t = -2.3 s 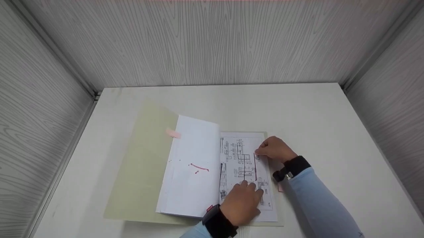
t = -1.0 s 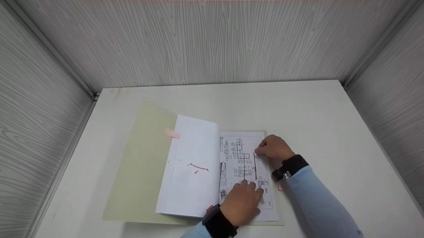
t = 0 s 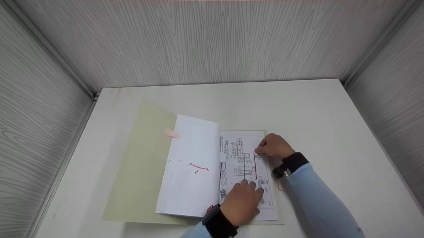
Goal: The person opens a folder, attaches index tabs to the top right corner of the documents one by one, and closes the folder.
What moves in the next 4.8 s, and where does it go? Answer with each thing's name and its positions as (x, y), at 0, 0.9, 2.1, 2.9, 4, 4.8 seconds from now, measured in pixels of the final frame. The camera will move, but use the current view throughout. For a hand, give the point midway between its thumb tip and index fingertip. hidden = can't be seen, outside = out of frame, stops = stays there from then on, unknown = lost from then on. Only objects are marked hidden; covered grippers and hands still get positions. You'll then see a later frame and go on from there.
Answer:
right hand: (255, 150) (255, 148) (255, 147) (256, 145) (262, 145) (264, 139)

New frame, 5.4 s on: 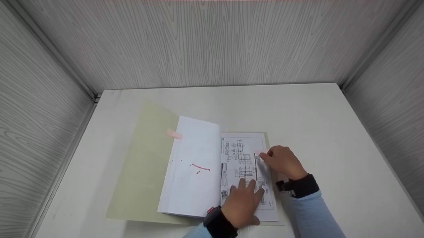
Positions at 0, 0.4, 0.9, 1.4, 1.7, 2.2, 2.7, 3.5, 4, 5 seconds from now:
pink index tab: (260, 152) (260, 153) (260, 152) (263, 146) (263, 142) (257, 138) (230, 136) (184, 133) stops
technical drawing sheet with red lines: (247, 175) (247, 175) (247, 174) (246, 172) (246, 171) (242, 168) (236, 168) (198, 164) (197, 164) (205, 162)
left hand: (259, 203) (260, 204) (259, 204) (260, 192) (263, 184) (275, 192) (275, 207) (231, 182) (225, 170) (245, 177)
right hand: (261, 155) (261, 154) (260, 155) (262, 156) (266, 155) (253, 152) (235, 166) (216, 173) (221, 178) (275, 161)

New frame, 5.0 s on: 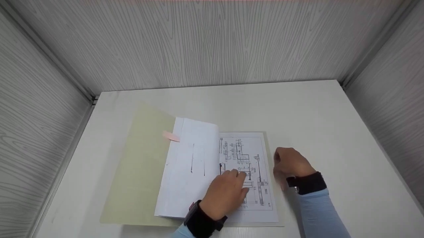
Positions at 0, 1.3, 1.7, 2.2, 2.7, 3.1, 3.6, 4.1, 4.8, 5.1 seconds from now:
pad of pink index tabs: (281, 180) (243, 172) (241, 171) (234, 163) (235, 164) (233, 164) (238, 164) (239, 166) stops
left hand: (243, 178) (243, 175) (240, 173) (234, 162) (234, 162) (232, 163) (231, 159) (235, 163) (235, 166) (234, 167)
right hand: (275, 161) (240, 165) (240, 164) (233, 167) (235, 166) (230, 170) (235, 165) (239, 159) stops

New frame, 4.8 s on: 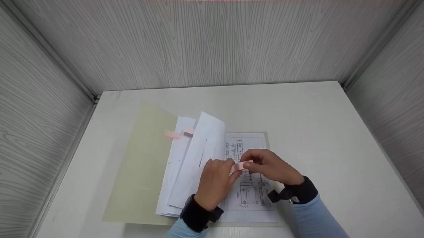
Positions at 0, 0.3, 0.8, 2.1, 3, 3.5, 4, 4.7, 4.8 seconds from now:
pad of pink index tabs: (243, 166) (243, 166) (247, 163) (252, 161) (286, 149) (281, 170) (279, 173) hidden hidden
pink index tab: (237, 167) (237, 167) (237, 164) (241, 162) (235, 167) (234, 166) (233, 167) (243, 170) (247, 169)
left hand: (236, 166) (234, 167) (236, 161) (240, 160) (228, 169) (228, 169) (228, 169) (241, 168) (241, 168)
right hand: (239, 161) (239, 161) (244, 153) (241, 158) (282, 142) (277, 159) (275, 160) (240, 165) (243, 163)

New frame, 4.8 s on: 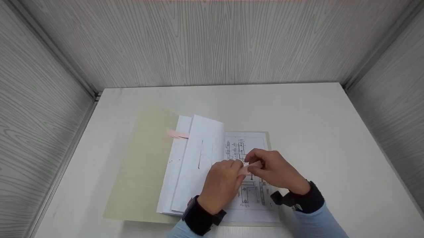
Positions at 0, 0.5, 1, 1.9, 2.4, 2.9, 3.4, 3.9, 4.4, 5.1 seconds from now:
pink index tab: (248, 169) (244, 169) (259, 156) stops
left hand: (242, 167) (240, 167) (230, 172) (238, 185) stops
right hand: (244, 163) (247, 163) (257, 151) stops

